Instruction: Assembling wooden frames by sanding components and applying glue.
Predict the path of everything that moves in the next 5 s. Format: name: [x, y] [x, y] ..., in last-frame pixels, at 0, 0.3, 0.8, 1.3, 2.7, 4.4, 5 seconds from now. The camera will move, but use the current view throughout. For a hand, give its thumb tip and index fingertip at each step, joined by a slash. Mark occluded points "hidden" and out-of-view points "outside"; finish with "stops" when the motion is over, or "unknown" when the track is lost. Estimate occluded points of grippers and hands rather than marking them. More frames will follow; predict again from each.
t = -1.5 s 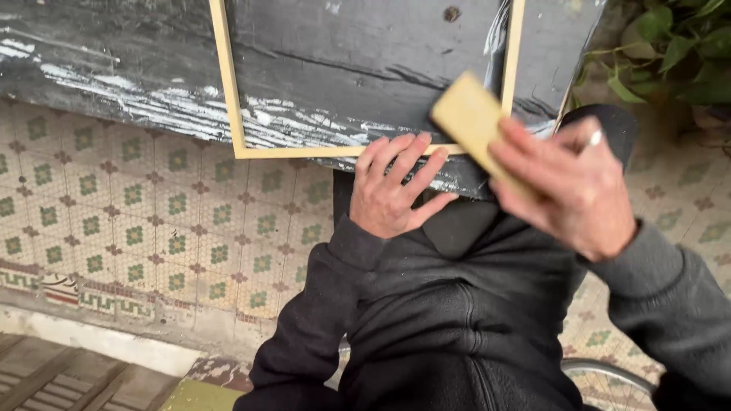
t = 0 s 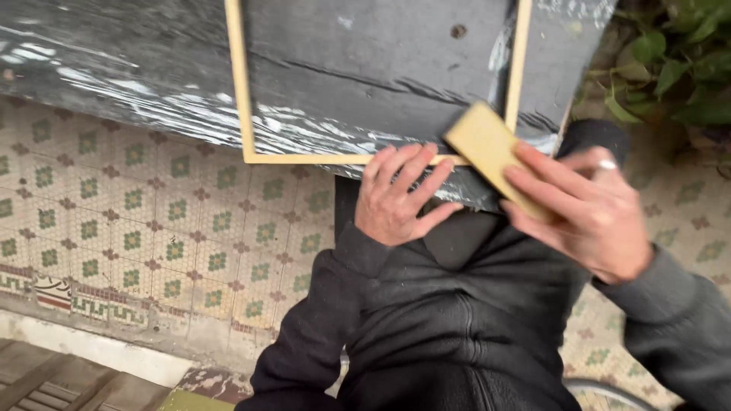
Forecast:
tan sanding block: [512, 171] [522, 167] [495, 155] [537, 120] [541, 145] [655, 261] [604, 240]
left hand: [454, 198]/[446, 157] [455, 198]/[448, 156] [456, 202]/[448, 162] [455, 206]/[448, 163] [453, 202]/[446, 160] [463, 215]/[444, 163] [499, 214]/[497, 152]
right hand: [522, 200]/[526, 160] [528, 195]/[537, 155] [502, 196]/[508, 154] [520, 181]/[525, 137] [527, 189]/[528, 149] [662, 297]/[670, 269] [594, 261]/[612, 215]

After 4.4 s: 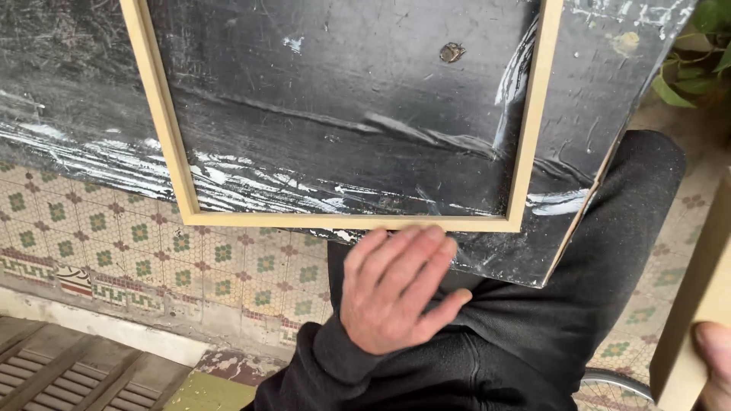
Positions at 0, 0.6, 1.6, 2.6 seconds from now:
tan sanding block: [699, 303] [644, 324] [628, 296] [517, 263]
light wooden rectangular frame: [348, 97] [348, 97] [418, 96] [409, 100]
left hand: [466, 293]/[442, 239] [512, 295]/[513, 235] [406, 250]/[432, 223] [453, 259]/[432, 229]
right hand: [701, 348]/[715, 314] [628, 347]/[659, 296] [602, 328]/[656, 281] [526, 303]/[521, 279]

